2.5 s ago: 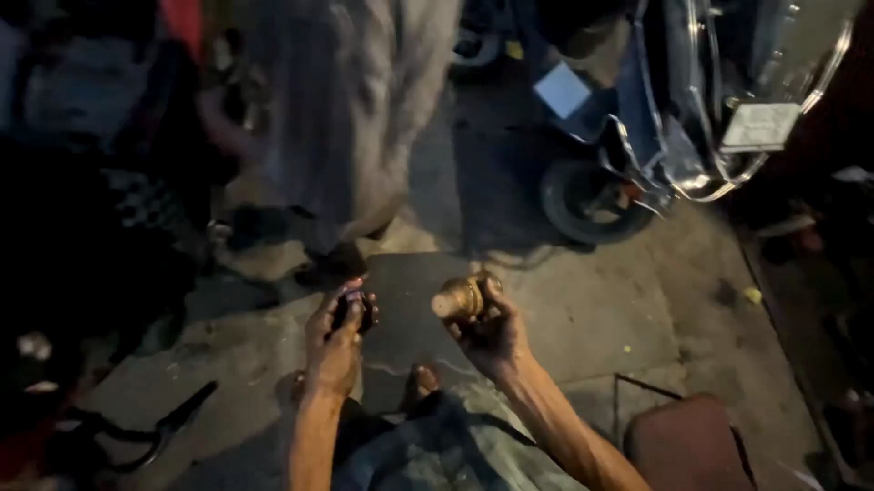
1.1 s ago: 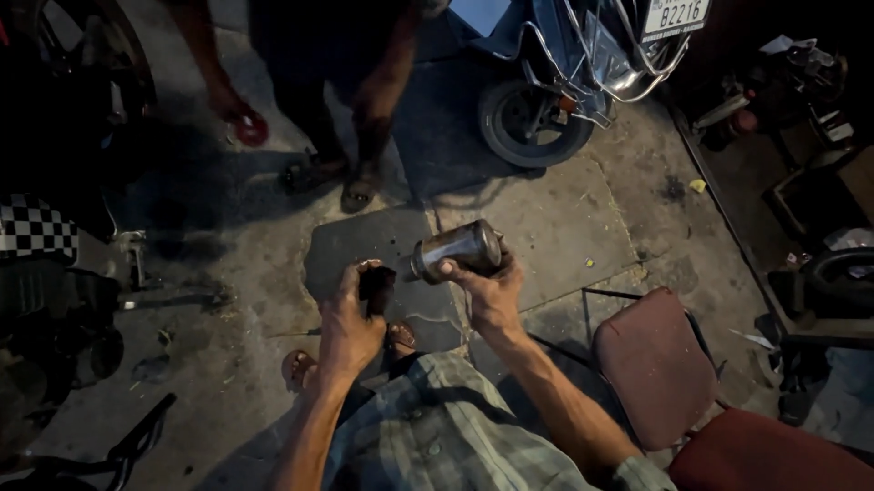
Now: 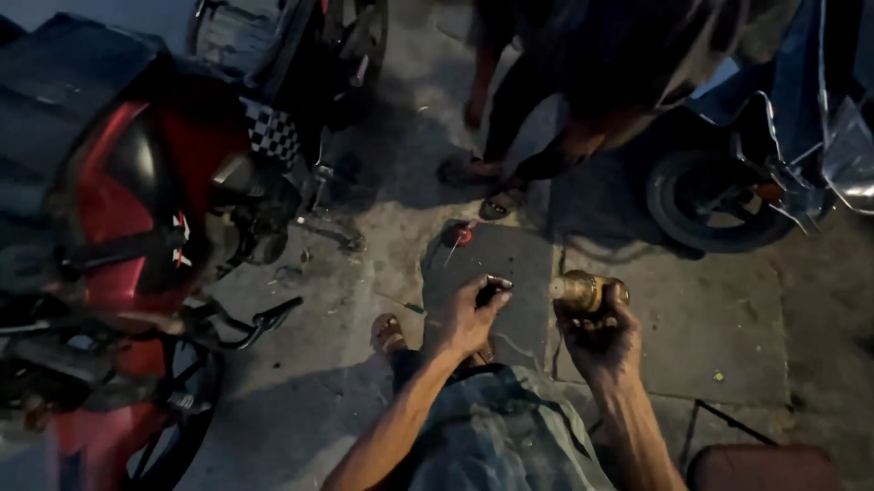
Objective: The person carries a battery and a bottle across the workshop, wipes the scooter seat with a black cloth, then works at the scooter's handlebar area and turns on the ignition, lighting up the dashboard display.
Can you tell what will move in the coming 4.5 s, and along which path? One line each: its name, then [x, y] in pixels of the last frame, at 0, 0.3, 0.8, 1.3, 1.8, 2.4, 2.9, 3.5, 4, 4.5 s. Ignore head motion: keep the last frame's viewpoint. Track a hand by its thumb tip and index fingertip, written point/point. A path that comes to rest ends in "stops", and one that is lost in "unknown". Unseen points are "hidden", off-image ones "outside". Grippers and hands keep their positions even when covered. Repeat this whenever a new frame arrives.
yellowish plastic bottle: [587, 291] [572, 269] [558, 278] [526, 239] [513, 235] [509, 224] [507, 229] [511, 223] [511, 224] [501, 220]
small black part with red button: [492, 291] [469, 277] [437, 284] [419, 257] [412, 262] [427, 254] [423, 259] [430, 264] [431, 268] [429, 256]
left hand: [506, 295]/[506, 288] [487, 284]/[486, 266] [455, 285]/[453, 271] [435, 253]/[434, 243] [416, 250]/[423, 245] [413, 251]/[427, 242] [412, 257]/[427, 244] [415, 262]/[431, 240] [419, 258]/[436, 243] [415, 252]/[425, 236]
right hand: [614, 289]/[595, 280] [605, 260]/[579, 258] [592, 277]/[566, 268] [560, 224]/[535, 224] [544, 218]/[513, 223] [538, 208]/[510, 212] [534, 217]/[506, 215] [506, 242]/[519, 206] [506, 244]/[517, 209] [504, 232]/[508, 208]

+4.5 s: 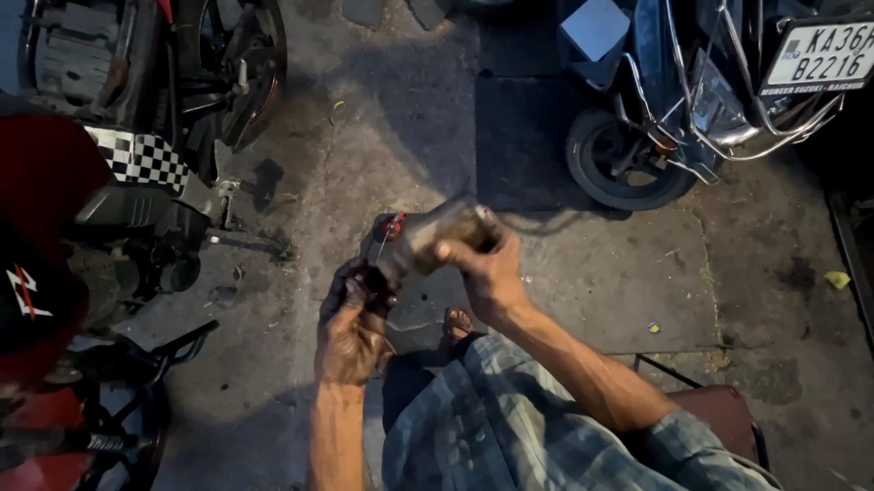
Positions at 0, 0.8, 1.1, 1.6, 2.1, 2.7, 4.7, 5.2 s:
yellowish plastic bottle: [437, 240] [456, 234] [465, 236] [452, 246] [465, 228] [449, 247] hidden hidden
small black part with red button: [369, 286] [361, 286] [365, 293] [368, 292] [373, 293] [367, 316] [393, 311] [345, 335]
left hand: [351, 285]/[363, 264] [372, 281]/[350, 256] [385, 294]/[367, 275] [383, 299]/[364, 275] [393, 294]/[376, 269] [381, 316]/[361, 288] [388, 309]/[399, 301] [335, 333]/[352, 325]
right hand: [438, 256]/[447, 223] [480, 222]/[459, 219] [488, 231]/[467, 222] [447, 264]/[457, 237] [483, 223]/[466, 216] [469, 235]/[450, 236] unknown

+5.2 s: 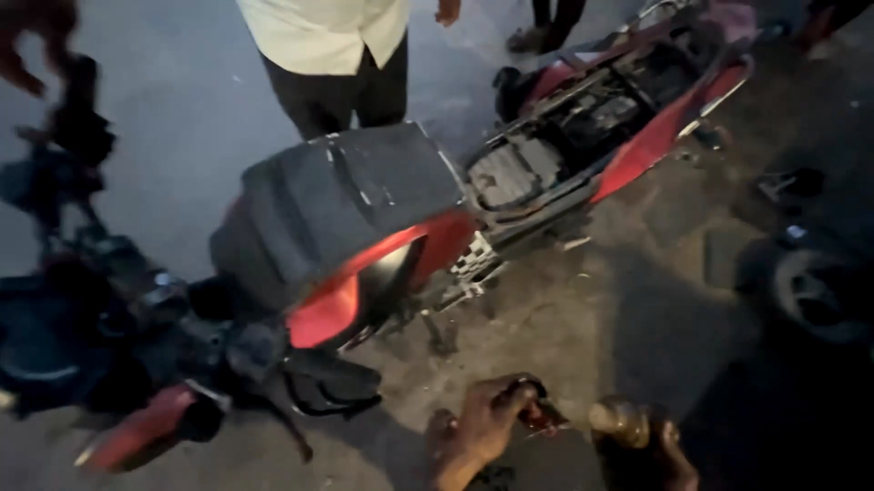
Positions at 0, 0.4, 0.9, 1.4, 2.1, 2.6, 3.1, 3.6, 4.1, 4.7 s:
yellowish plastic bottle: hidden hidden [660, 443] [698, 449] outside outside outside outside outside outside
small black part with red button: [530, 397] [565, 407] [557, 430] [589, 442] outside outside outside outside outside outside
left hand: [529, 388]/[540, 396] [572, 401]/[578, 404] [563, 428]/[571, 421] [589, 437]/[596, 428] outside/[705, 489] outside outside outside outside outside

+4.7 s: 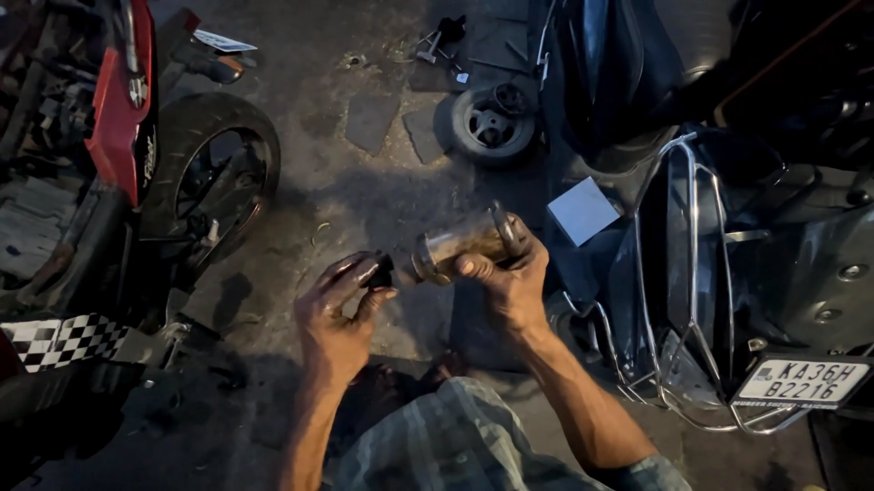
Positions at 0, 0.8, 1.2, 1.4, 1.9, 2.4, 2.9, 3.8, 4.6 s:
yellowish plastic bottle: [462, 248] [479, 254] [492, 246] [504, 240] [502, 178] [428, 35] outside outside outside
small black part with red button: [374, 274] [376, 279] [372, 268] [392, 261] [355, 199] [320, 113] [277, 2] outside outside
left hand: [383, 289]/[376, 260] [371, 279]/[382, 266] [370, 268]/[376, 255] [387, 262]/[392, 250] [360, 202]/[358, 185] [314, 120]/[322, 108] [280, 8]/outside outside outside
right hand: [460, 263]/[471, 227] [517, 234]/[476, 241] [528, 229]/[503, 231] [541, 224]/[514, 228] [530, 160]/[509, 168] [446, 21]/[434, 38] outside outside outside

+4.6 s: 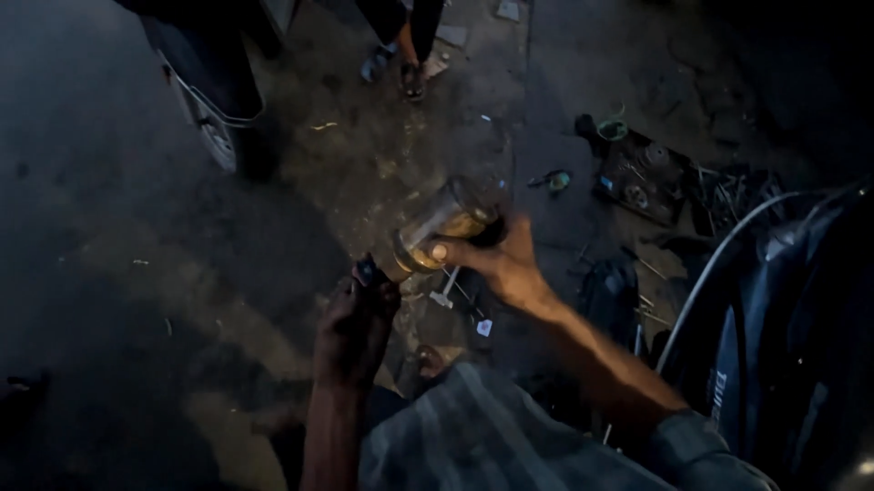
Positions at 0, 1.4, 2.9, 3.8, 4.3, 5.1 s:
yellowish plastic bottle: [440, 228] [405, 227] [393, 289] [422, 280] [436, 280] [447, 293]
small black part with red button: [367, 273] [366, 289] [293, 404] [312, 373] [343, 324] [367, 314]
left hand: [351, 297]/[363, 269] [356, 303]/[367, 276] [278, 416]/[280, 391] [339, 365]/[315, 347] [364, 329]/[352, 301] [381, 329]/[377, 297]
right hand: [436, 253]/[451, 197] [405, 238]/[403, 203] [409, 268]/[389, 268] [449, 272]/[430, 264] [434, 303]/[446, 256] [427, 314]/[456, 275]

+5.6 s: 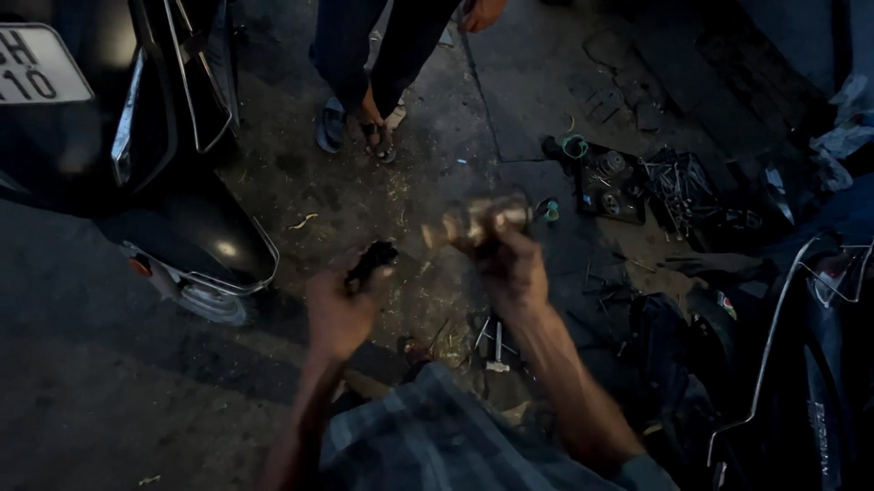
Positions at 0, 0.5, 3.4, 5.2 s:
yellowish plastic bottle: [477, 222] [480, 229] [475, 340] [687, 324]
left hand: [389, 269]/[381, 247] [370, 258]/[369, 236] [625, 243]/[621, 251] unknown
right hand: [495, 225]/[494, 202] [506, 228]/[485, 213] [490, 349]/[480, 346] [683, 323]/[696, 326]

